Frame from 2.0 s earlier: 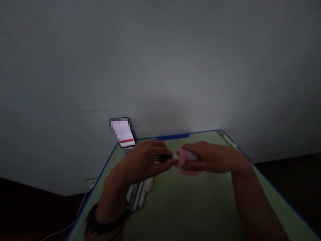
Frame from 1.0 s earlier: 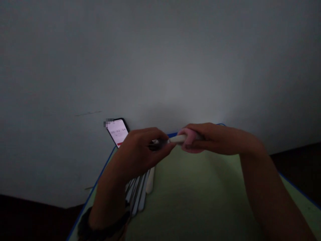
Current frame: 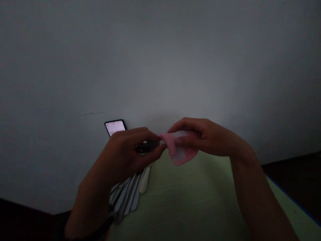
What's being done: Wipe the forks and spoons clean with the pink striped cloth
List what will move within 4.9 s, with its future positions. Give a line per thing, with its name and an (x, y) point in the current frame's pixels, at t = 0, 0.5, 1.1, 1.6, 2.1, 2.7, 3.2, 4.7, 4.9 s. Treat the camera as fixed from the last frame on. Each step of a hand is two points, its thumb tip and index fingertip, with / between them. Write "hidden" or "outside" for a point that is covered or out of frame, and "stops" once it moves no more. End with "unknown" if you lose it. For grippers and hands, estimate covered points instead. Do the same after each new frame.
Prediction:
white-handled fork: (167, 141) (179, 149) (178, 151) (178, 154) (176, 152) (172, 144) (178, 152) (174, 147) (175, 147)
pink striped cloth: (180, 147) (188, 154) (189, 154) (190, 156) (187, 155) (192, 148) (187, 154) (190, 148) (192, 149)
left hand: (161, 147)/(159, 144) (175, 153)/(173, 150) (170, 158)/(164, 153) (175, 158)/(167, 164) (175, 156)/(165, 162) (163, 149)/(151, 156) (178, 150)/(166, 160) (170, 155)/(166, 159) (170, 155)/(168, 159)
right hand: (177, 142)/(167, 133) (184, 156)/(181, 152) (182, 158)/(176, 153) (184, 161)/(178, 156) (179, 161)/(173, 155) (186, 151)/(178, 146) (182, 157)/(176, 153) (183, 152)/(181, 149) (185, 152)/(181, 148)

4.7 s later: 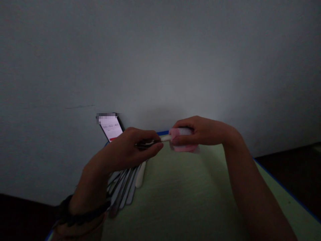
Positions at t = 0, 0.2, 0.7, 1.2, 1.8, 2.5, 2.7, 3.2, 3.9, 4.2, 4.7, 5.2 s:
white-handled fork: (167, 139) (167, 138) (170, 143) (174, 143) (174, 143) (174, 142) (174, 143) (175, 143) (173, 131) (171, 133) (172, 135) (172, 137)
left hand: (162, 146)/(158, 150) (162, 146)/(160, 151) (165, 146)/(165, 146) (170, 147)/(170, 147) (169, 147)/(170, 148) (169, 147)/(169, 149) (170, 148)/(169, 150) (170, 148)/(170, 151) (152, 137)/(154, 122) (152, 138)/(152, 128) (157, 137)/(159, 135) (163, 141)/(165, 140)
right hand: (175, 143)/(174, 140) (176, 143)/(174, 139) (173, 148)/(171, 144) (174, 148)/(174, 144) (174, 148)/(176, 144) (174, 150)/(173, 144) (174, 150)/(174, 145) (175, 151)/(175, 145) (173, 141)/(175, 140) (172, 144)/(174, 141) stops

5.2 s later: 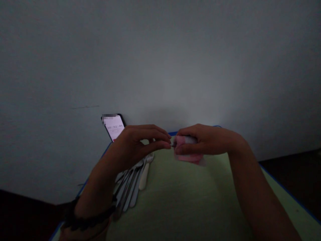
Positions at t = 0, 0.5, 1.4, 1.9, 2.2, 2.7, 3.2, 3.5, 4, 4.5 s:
white-handled fork: (177, 143) (178, 139) (184, 138) (183, 144) (178, 144) (179, 144) (178, 141) (177, 139) (174, 134) (178, 136)
pink striped cloth: (189, 149) (188, 145) (193, 145) (192, 147) (188, 148) (188, 148) (186, 145) (185, 143) (187, 140) (188, 141)
left hand: (168, 146)/(170, 145) (171, 141)/(174, 141) (178, 141)/(177, 141) (179, 144)/(178, 148) (176, 144)/(175, 146) (177, 145)/(174, 146) (173, 145)/(171, 140) (170, 142)/(170, 138) (162, 140)/(160, 126) (165, 143)/(164, 132)
right hand: (178, 152)/(179, 149) (178, 147)/(180, 145) (184, 147)/(186, 145) (182, 151)/(183, 149) (178, 151)/(177, 147) (179, 152)/(178, 148) (178, 148)/(175, 145) (178, 145)/(176, 142) (181, 144)/(180, 143) (183, 146)/(178, 142)

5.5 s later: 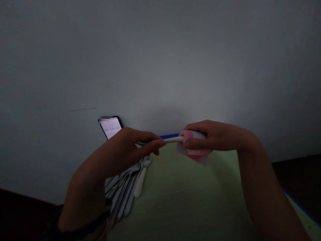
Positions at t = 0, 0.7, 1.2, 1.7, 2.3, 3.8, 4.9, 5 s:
white-handled fork: (172, 140) (170, 139) (159, 128) (151, 124) (152, 119) (184, 161) (179, 158) (179, 158)
pink striped cloth: (195, 145) (191, 144) (188, 140) (184, 140) (181, 138) (190, 147) (184, 151) (182, 151)
left hand: (162, 145)/(161, 150) (165, 144)/(164, 149) (147, 123)/(142, 104) (162, 134)/(166, 122) (160, 123)/(165, 123) (184, 166)/(187, 171) stops
right hand: (187, 146)/(184, 144) (182, 147)/(181, 143) (179, 139)/(182, 140) (174, 136)/(176, 138) (174, 130)/(180, 137) (194, 136)/(183, 134) (190, 141)/(184, 143) (187, 144)/(183, 146)

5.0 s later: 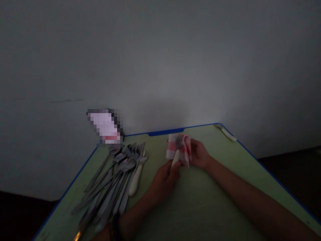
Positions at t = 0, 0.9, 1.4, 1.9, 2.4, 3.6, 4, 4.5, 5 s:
white-handled fork: (176, 156) (182, 162) (182, 159) (183, 159) (183, 158) (182, 160) (183, 161) (182, 160) (182, 158)
left hand: (180, 164)/(182, 170) (184, 174)/(189, 175) (184, 170)/(184, 183) (185, 172)/(188, 186) (188, 177)/(190, 182) (187, 179)/(189, 180) (187, 180)/(189, 181) (185, 171)/(188, 180) (186, 170)/(185, 179)
right hand: (184, 141)/(180, 143) (179, 141)/(177, 144) (179, 140)/(176, 143) (179, 139)/(176, 143) (179, 139)/(176, 144) (179, 141)/(175, 146) (178, 141)/(175, 147) (178, 142)/(174, 146) (184, 142)/(178, 144)

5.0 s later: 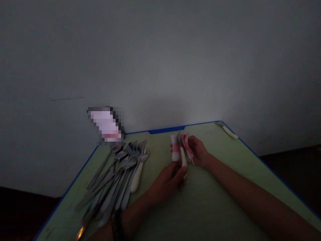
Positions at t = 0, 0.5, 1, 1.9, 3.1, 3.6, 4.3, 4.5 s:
left hand: (187, 167)/(186, 177) (188, 167)/(185, 170) (188, 169)/(183, 179) (185, 167)/(185, 164) (184, 166)/(190, 173) (186, 168)/(192, 179) stops
right hand: (185, 139)/(179, 141) (182, 145)/(178, 145) (180, 147)/(177, 148) (185, 133)/(177, 141) (186, 133)/(170, 144) (185, 132)/(171, 140) (185, 134)/(174, 140) (183, 135)/(172, 141)

